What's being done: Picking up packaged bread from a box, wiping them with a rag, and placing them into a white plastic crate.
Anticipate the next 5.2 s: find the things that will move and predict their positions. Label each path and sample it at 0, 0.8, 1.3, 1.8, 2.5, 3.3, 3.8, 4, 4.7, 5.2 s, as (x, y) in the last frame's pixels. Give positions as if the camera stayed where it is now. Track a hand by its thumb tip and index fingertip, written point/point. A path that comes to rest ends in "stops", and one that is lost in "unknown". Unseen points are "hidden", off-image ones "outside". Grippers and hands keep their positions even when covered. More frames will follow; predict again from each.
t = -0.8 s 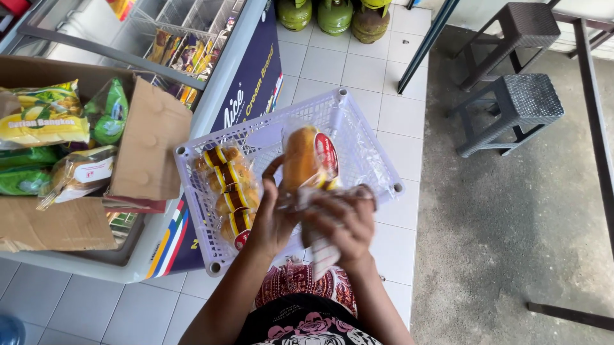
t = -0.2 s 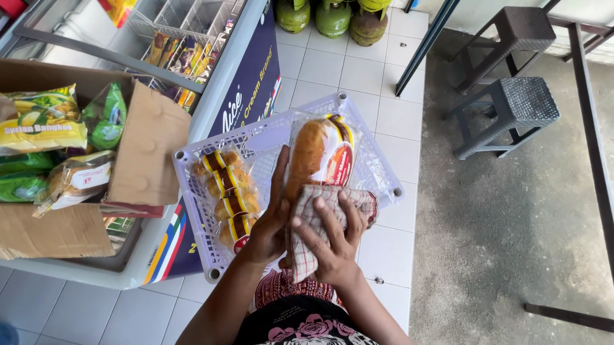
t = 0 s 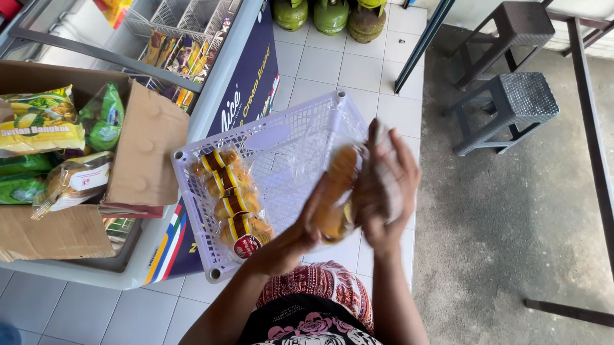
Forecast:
packaged bread bun with yellow-brown band and red label: (339, 192) (309, 168) (328, 185) (341, 187) (319, 221) (318, 206) (316, 210) (329, 225) (265, 214) (312, 186)
brown checkered rag: (380, 182) (332, 216) (381, 172) (368, 220) (377, 236) (360, 216) (366, 200) (371, 196) (335, 194) (350, 202)
left hand: (312, 231)/(319, 177) (286, 211)/(279, 164) (298, 229)/(287, 176) (308, 226)/(302, 177) (303, 234)/(315, 181) (291, 202)/(286, 159) (305, 232)/(302, 175) (313, 215)/(294, 170) (259, 225)/(258, 187) (246, 245)/(237, 208)
right hand: (356, 193)/(368, 163) (316, 224)/(321, 193) (365, 186)/(373, 146) (370, 200)/(364, 183) (347, 239)/(366, 207) (343, 221)/(350, 187) (360, 238)/(349, 199) (369, 232)/(356, 208) (315, 219)/(323, 162) (333, 196)/(332, 178)

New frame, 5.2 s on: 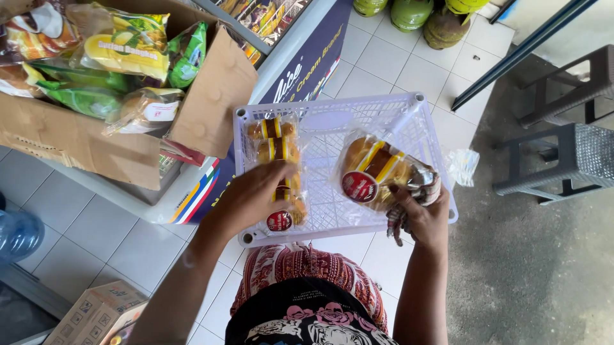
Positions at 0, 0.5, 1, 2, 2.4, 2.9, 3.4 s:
packaged bread bun with yellow-brown band and red label: (378, 173) (316, 199) (292, 205) (294, 212) (291, 202) (299, 213) (299, 213)
brown checkered rag: (413, 203) (363, 211) (343, 208) (378, 202) (414, 184) (450, 177) (439, 239)
clear plastic bag: (427, 158) (427, 158) (427, 158) (427, 158) (427, 158) (388, 154) (432, 173)
left hand: (290, 209)/(293, 171) (281, 197)/(285, 182) (273, 175)/(288, 167) (305, 209)/(329, 197) (322, 229)/(341, 209) (338, 190)/(328, 149) (403, 194)/(410, 175)
right hand: (396, 191)/(400, 171) (340, 208)/(333, 170) (317, 211)/(313, 185) (344, 212)/(346, 189) (401, 173)/(399, 147) (442, 160)/(449, 139) (420, 246)/(426, 218)

